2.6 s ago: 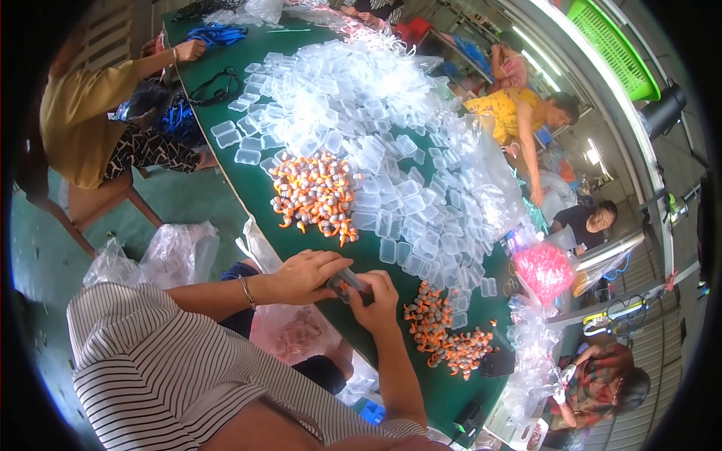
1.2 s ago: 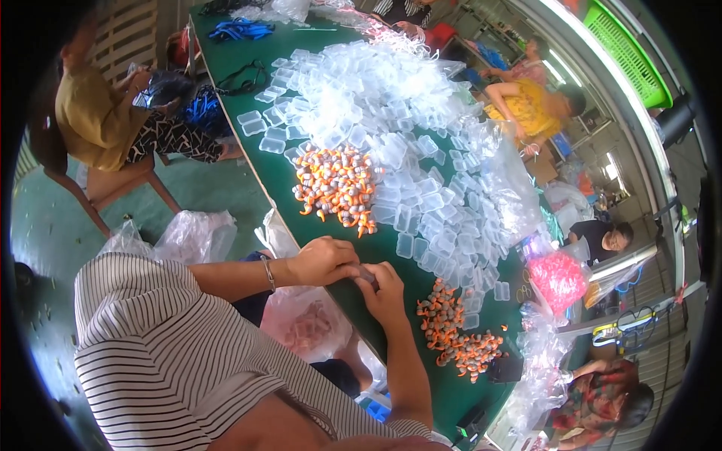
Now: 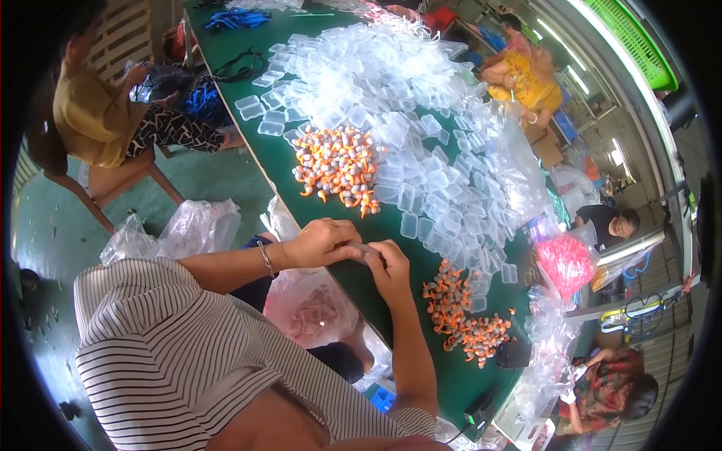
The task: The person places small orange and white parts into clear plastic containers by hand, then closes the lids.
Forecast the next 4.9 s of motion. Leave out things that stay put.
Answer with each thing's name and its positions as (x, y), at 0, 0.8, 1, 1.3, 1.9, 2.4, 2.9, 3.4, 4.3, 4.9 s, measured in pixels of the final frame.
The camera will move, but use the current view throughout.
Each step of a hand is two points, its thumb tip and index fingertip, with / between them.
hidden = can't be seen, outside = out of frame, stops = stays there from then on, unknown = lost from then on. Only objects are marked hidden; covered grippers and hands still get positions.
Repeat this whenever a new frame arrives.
clear plastic hinged container: (416, 227) (416, 227) (416, 227) (416, 227) (403, 236) (420, 228) (404, 254) (383, 267) stops
orange and white small part: hidden hidden hidden hidden hidden hidden hidden hidden (370, 235) (379, 270)
left hand: (358, 255)/(356, 244) (360, 259)/(356, 244) (360, 259)/(355, 245) (357, 254)/(353, 246) (324, 326)/(333, 317) (364, 227)/(372, 211) (360, 226)/(367, 221) (369, 236)/(369, 228) (368, 237)/(368, 232) (374, 272)/(378, 267)
right hand: (366, 252)/(369, 247) (372, 246)/(371, 244) (371, 247)/(371, 246) (374, 245)/(370, 248) (386, 244)/(401, 227) (411, 236)/(416, 225) (429, 239)/(427, 231) (403, 243)/(402, 241) (438, 275)/(442, 272) (394, 273)/(399, 270)

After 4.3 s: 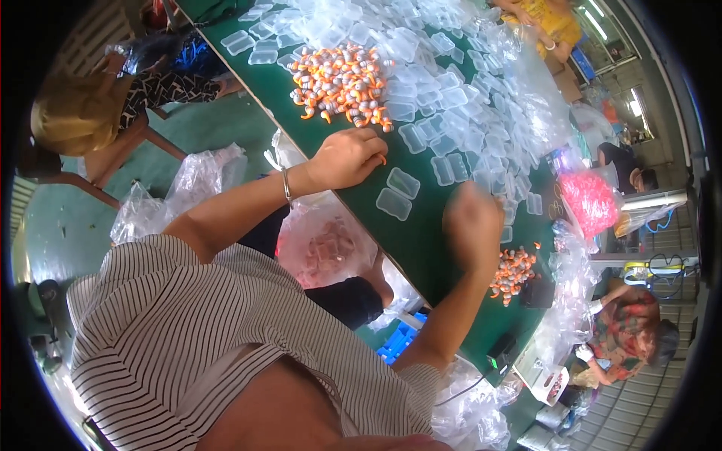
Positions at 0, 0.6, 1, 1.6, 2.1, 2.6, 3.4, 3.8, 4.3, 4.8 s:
clear plastic hinged container: (449, 169) (449, 169) (449, 169) (449, 169) (449, 169) (449, 169) (449, 169) (439, 179) (411, 194) (411, 194)
orange and white small part: (382, 159) (394, 197) (392, 198) (388, 199) hidden hidden hidden hidden hidden hidden
left hand: (380, 161)/(379, 156) (389, 200)/(393, 194) (385, 198)/(386, 193) (379, 214)/(392, 185) (385, 210)/(394, 179) (387, 203)/(386, 185) (391, 205)/(385, 193) (367, 230)/(369, 217) (380, 135)/(386, 129) (383, 144)/(389, 140)
right hand: (459, 202)/(463, 199) (411, 200)/(417, 196) (396, 204)/(403, 202) (404, 209)/(403, 204) (405, 198)/(411, 185) (394, 203)/(399, 189) (399, 194)/(399, 193) (428, 188)/(429, 180) (459, 195)/(461, 188) (444, 220)/(448, 215)

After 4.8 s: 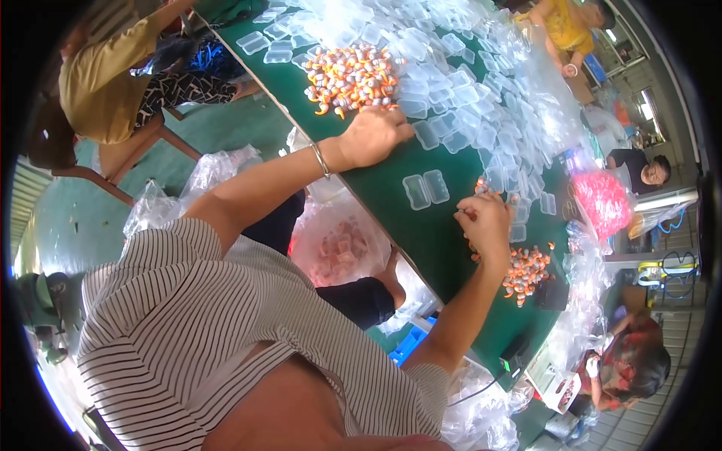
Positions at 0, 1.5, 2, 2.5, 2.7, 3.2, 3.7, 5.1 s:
clear plastic hinged container: (434, 130) (434, 130) (434, 130) (434, 130) (434, 130) (437, 140) (420, 181) (420, 181)
left hand: (398, 138)/(404, 135) (406, 193)/(443, 163) (412, 196)/(448, 166) (420, 187)/(424, 172) (411, 190)/(407, 178) (383, 218)/(390, 202) (370, 125)/(380, 113) (405, 170)/(417, 158)
right hand: (459, 216)/(463, 210) (421, 192)/(448, 172) (422, 194)/(445, 172) (424, 190)/(429, 175) (414, 192)/(418, 178) (417, 177)/(426, 146) (466, 177)/(468, 171) (428, 183)/(433, 175)

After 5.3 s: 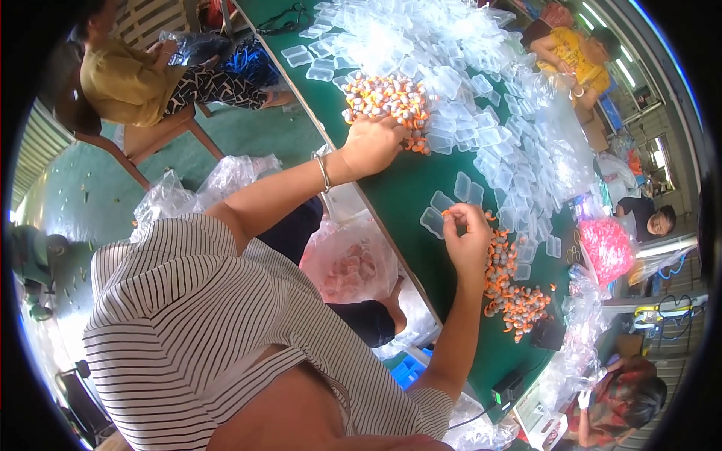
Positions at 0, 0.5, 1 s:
left hand: (397, 148)/(400, 138) (411, 179)/(417, 174) (430, 220)/(431, 212)

